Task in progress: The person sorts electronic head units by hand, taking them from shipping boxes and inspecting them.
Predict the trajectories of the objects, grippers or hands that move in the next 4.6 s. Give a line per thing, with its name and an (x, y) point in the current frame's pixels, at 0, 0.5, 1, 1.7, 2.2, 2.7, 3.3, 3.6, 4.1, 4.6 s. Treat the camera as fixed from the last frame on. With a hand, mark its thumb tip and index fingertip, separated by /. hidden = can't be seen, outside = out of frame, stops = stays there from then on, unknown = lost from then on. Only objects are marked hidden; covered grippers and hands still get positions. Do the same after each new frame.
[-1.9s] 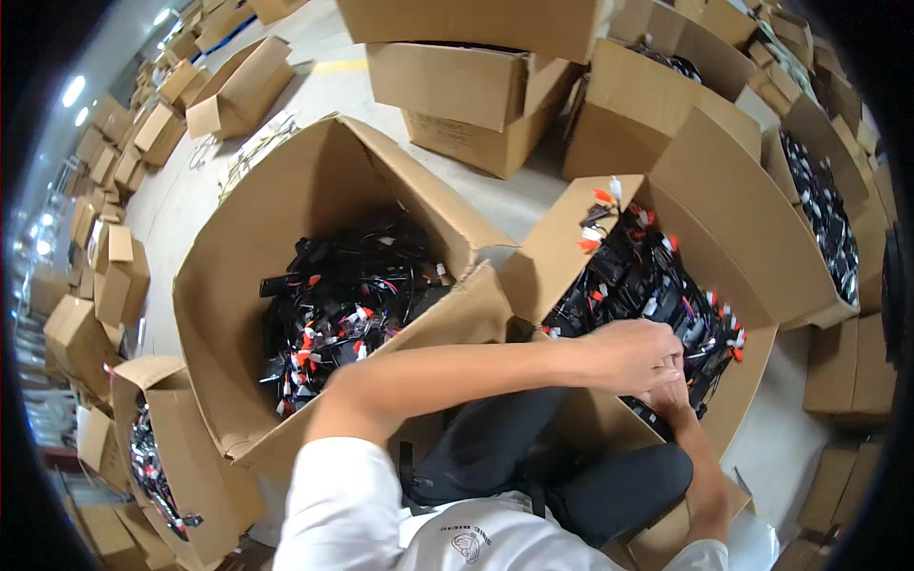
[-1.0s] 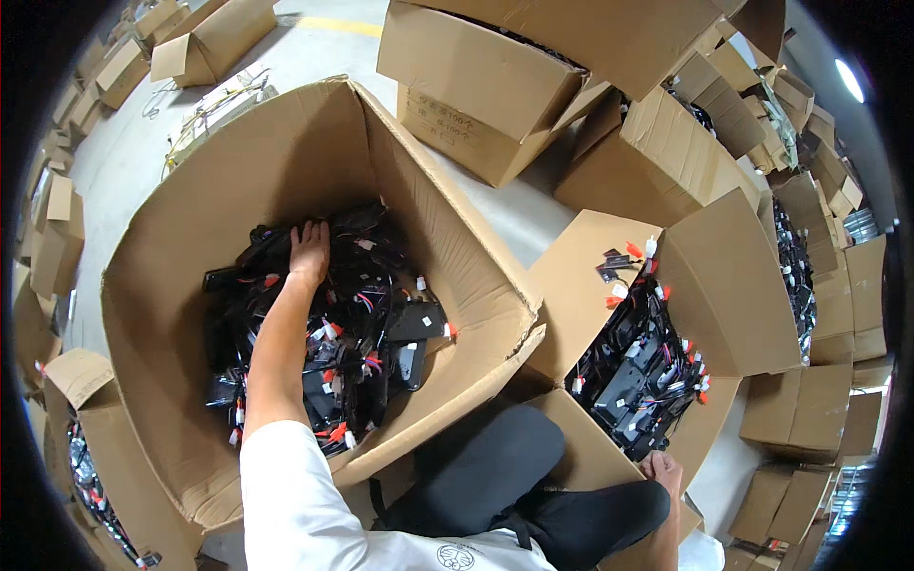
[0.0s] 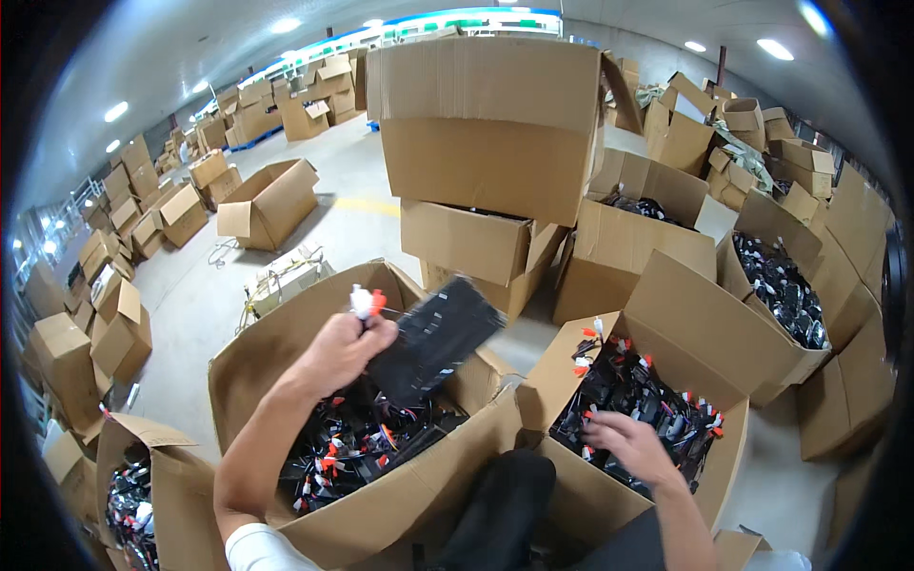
black head unit with cable: (433, 340) (450, 444) (532, 456) (548, 482) (561, 487) (562, 499) (558, 498) (468, 460) (391, 422) (557, 376)
black head unit with cable: hidden (569, 382) (551, 433) (562, 464) (571, 476) (569, 495) (559, 494) (470, 459) (387, 419) (582, 369)
left hand: (392, 330)/(383, 347) (412, 242)/(432, 288) (608, 173)/(638, 205) (514, 449)/(507, 445) (537, 471)/(525, 444) (550, 499)/(540, 476) (567, 502)/(551, 474) (498, 495)/(484, 474) (422, 485)/(404, 438) (564, 416)/(561, 381)
right hand: (601, 430)/(593, 421) (603, 379)/(599, 366) (568, 456)/(558, 435) (599, 478)/(588, 468) (607, 482)/(597, 475) (606, 492)/(604, 480) (615, 492)/(595, 485) (540, 489)/(519, 487) (579, 506)/(583, 474) (610, 535)/(602, 515)

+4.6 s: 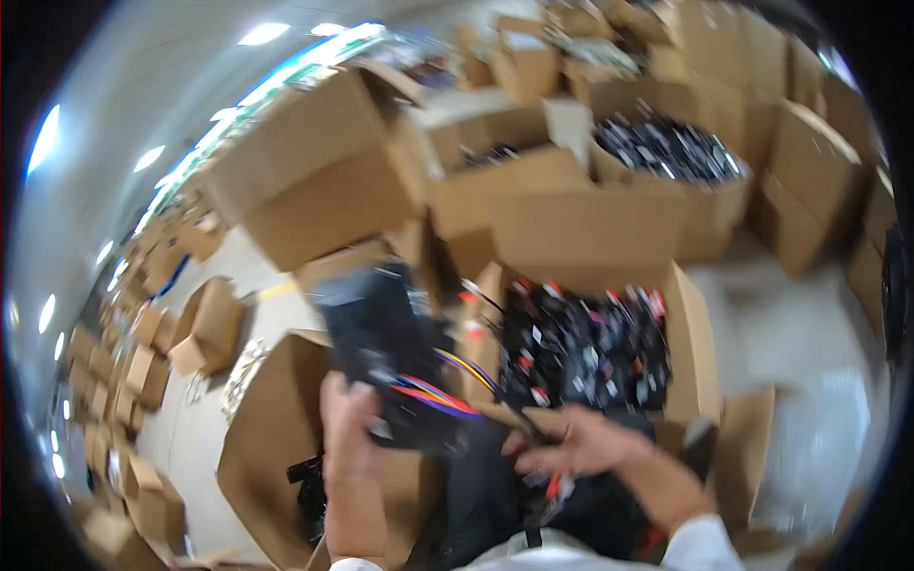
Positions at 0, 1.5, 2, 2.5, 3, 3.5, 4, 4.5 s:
black head unit with cable: (388, 354) (602, 387) (608, 380) (608, 380) (608, 380) hidden hidden hidden
black head unit with cable: hidden hidden hidden hidden (290, 450) (294, 398) (399, 418) (513, 464)
black head unit with cable: hidden hidden hidden hidden hidden (353, 385) (434, 440) (539, 496)
left hand: (358, 386)/(363, 360) (574, 361)/(568, 364) (351, 429)/(349, 428) (348, 436)/(343, 444) (285, 385)/(278, 395) (251, 347)/(251, 365) (403, 332)/(399, 348) (483, 323)/(487, 319)
right hand: (524, 466)/(512, 450) (635, 387)/(635, 376) (649, 387)/(652, 389) (653, 388)/(656, 391) (635, 392)/(637, 392) (615, 392)/(615, 387) (403, 447)/(388, 396) (505, 374)/(499, 390)

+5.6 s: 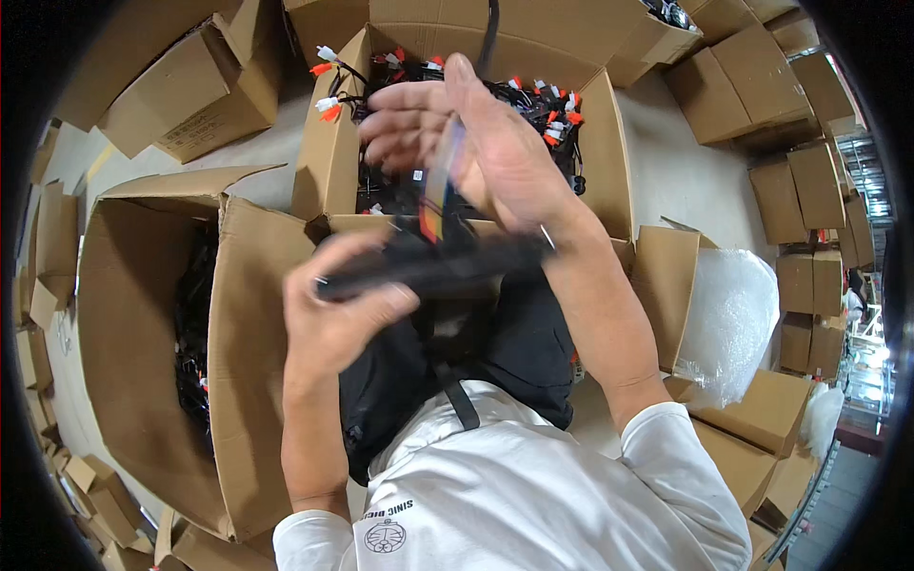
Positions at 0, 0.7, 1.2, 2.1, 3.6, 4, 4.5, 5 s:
black head unit with cable: (436, 266) (343, 204) (339, 215) (337, 213) (342, 212) (356, 202) (364, 201) (414, 106)
black head unit with cable: (460, 335) (431, 346) (424, 349) (464, 326) (420, 343) (678, 36) (354, 221) (420, 117)
left hand: (409, 301)/(382, 243) (306, 203)/(300, 191) (301, 215)/(311, 212) (289, 211)/(304, 207) (296, 205)/(316, 202) (312, 199)/(325, 195) (321, 207)/(351, 190) (331, 65)/(343, 67)
right hand: (465, 57)/(388, 116) (392, 333)/(391, 320) (431, 354)/(424, 342) (487, 277)/(500, 264) (458, 337)/(445, 315) (743, 31)/outside (398, 266)/(362, 234) (480, 51)/(471, 53)

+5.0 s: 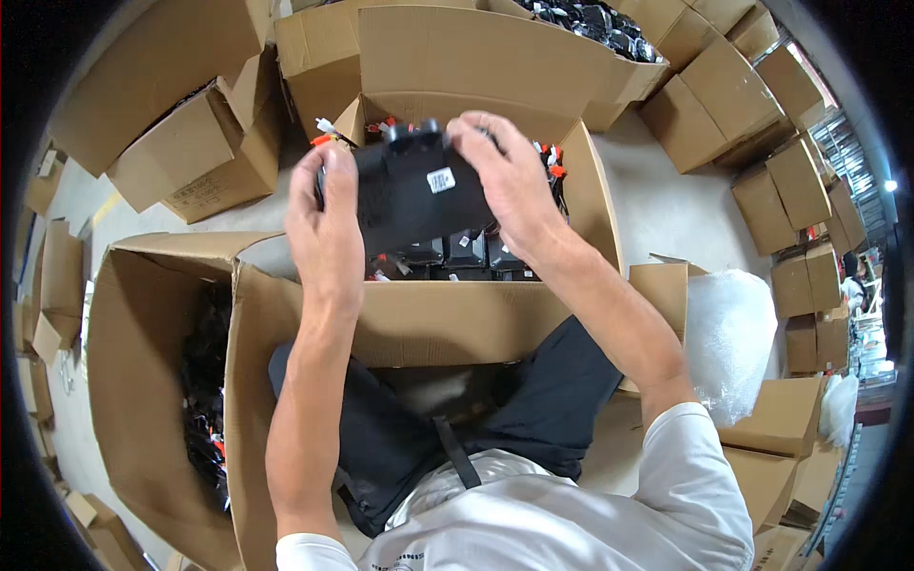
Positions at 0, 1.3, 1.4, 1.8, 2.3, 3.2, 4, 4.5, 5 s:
black head unit with cable: (408, 183) (379, 217) (371, 216) hidden hidden hidden hidden hidden hidden
black head unit with cable: (414, 196) (380, 214) (373, 213) (374, 231) (369, 227) (377, 241) stops
left hand: (334, 149)/(343, 147) (372, 227)/(348, 229) (366, 231)/(344, 222) (360, 257)/(353, 234) (371, 273)/(364, 266) (188, 327)/(190, 334) (277, 389)/(262, 383) (244, 402)/(236, 402) (70, 381)/(74, 392)
right hand: (462, 127)/(454, 128) (439, 229)/(433, 226) (429, 228)/(424, 224) (415, 243)/(412, 243) (453, 204)/(450, 204) (513, 263)/(506, 253) (501, 263)/(502, 254) (467, 275)/(461, 265) (476, 272)/(469, 263)

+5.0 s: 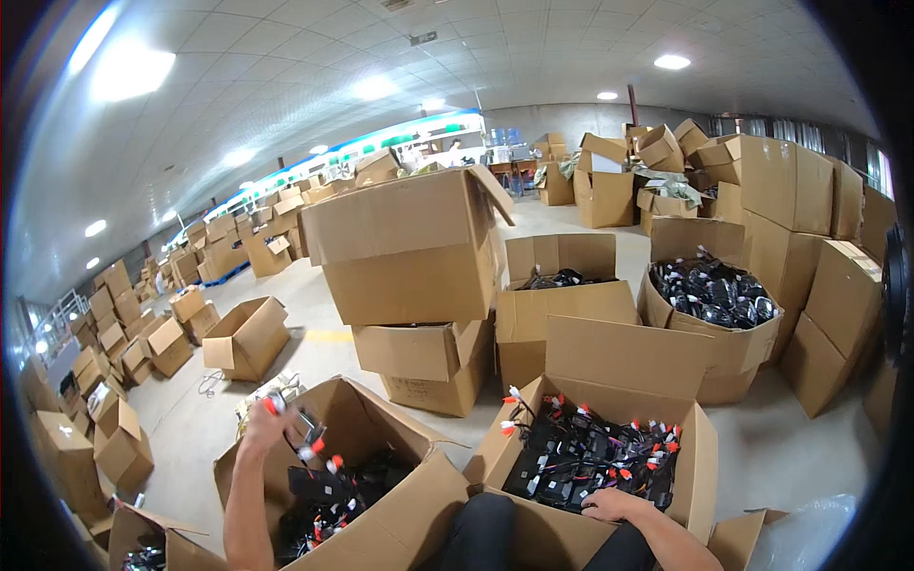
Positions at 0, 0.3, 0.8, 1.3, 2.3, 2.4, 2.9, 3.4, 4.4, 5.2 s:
black head unit with cable: (374, 482) (357, 457) (331, 441) (389, 457) (504, 469) (509, 482) (498, 479) (543, 499) (535, 511) (490, 521)
black head unit with cable: hidden (376, 477) (352, 468) (424, 460) (554, 476) (558, 483) (549, 479) outside hidden (560, 519)
black head unit with cable: (321, 485) (288, 465) (302, 424) (370, 433) hidden hidden hidden hidden hidden hidden
left hand: (292, 409)/(289, 415) (237, 333)/(231, 348) (292, 284)/(286, 308) (331, 353)/(324, 350) (504, 495)/(520, 466) (509, 515)/(530, 485) (492, 491)/(528, 477) (520, 493)/(533, 492) (471, 514)/(491, 506) (474, 503)/(485, 502)
right hand: (584, 514)/(583, 508) (579, 513)/(579, 508) (382, 434)/(386, 394) (398, 377)/(393, 395) (482, 334)/(474, 358) (487, 355)/(480, 378) (518, 361)/(523, 382) (566, 538)/(565, 529) (487, 503)/(504, 487) (597, 509)/(594, 509)

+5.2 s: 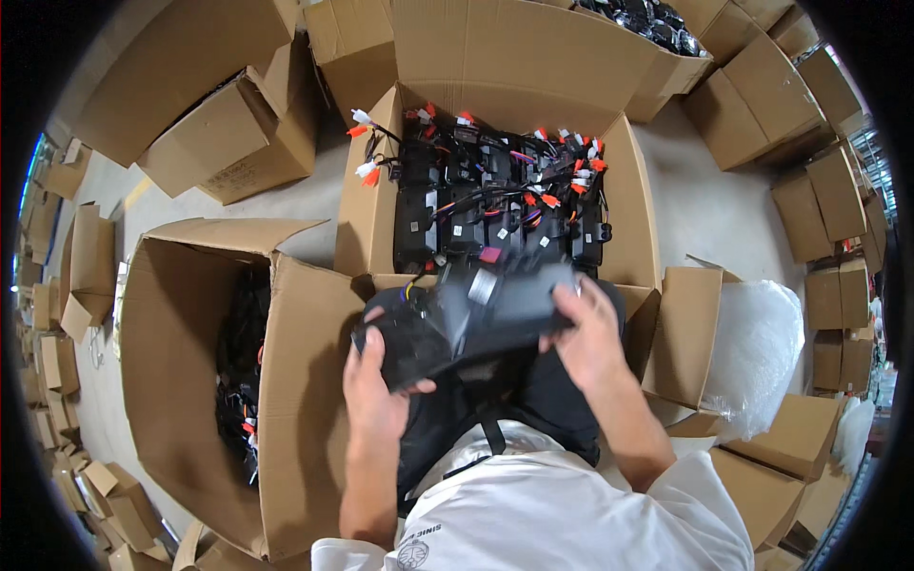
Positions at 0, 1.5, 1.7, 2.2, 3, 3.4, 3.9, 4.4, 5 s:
black head unit with cable: (407, 343) (507, 248) (573, 125) (510, 175) (538, 144) (502, 160) (662, 204) (434, 264) (439, 258)
black head unit with cable: (507, 307) (506, 268) (573, 152) (512, 179) (543, 152) (500, 150) (674, 202) (433, 261) (437, 255)
left hand: (372, 329)/(385, 312) (441, 288)/(394, 240) (468, 122)/(457, 116) (443, 136)/(461, 146) (413, 145)/(422, 150) (409, 131)/(431, 132) (595, 259)/(568, 213) (579, 251)/(565, 212) (582, 261)/(570, 228)
right hand: (560, 285)/(548, 278) (547, 315)/(564, 216) (627, 233)/(656, 108) (562, 166)/(558, 140) (554, 180)/(557, 127) (564, 141)/(562, 77) (725, 157)/(689, 157) (454, 253)/(446, 265) (454, 255)/(452, 263)

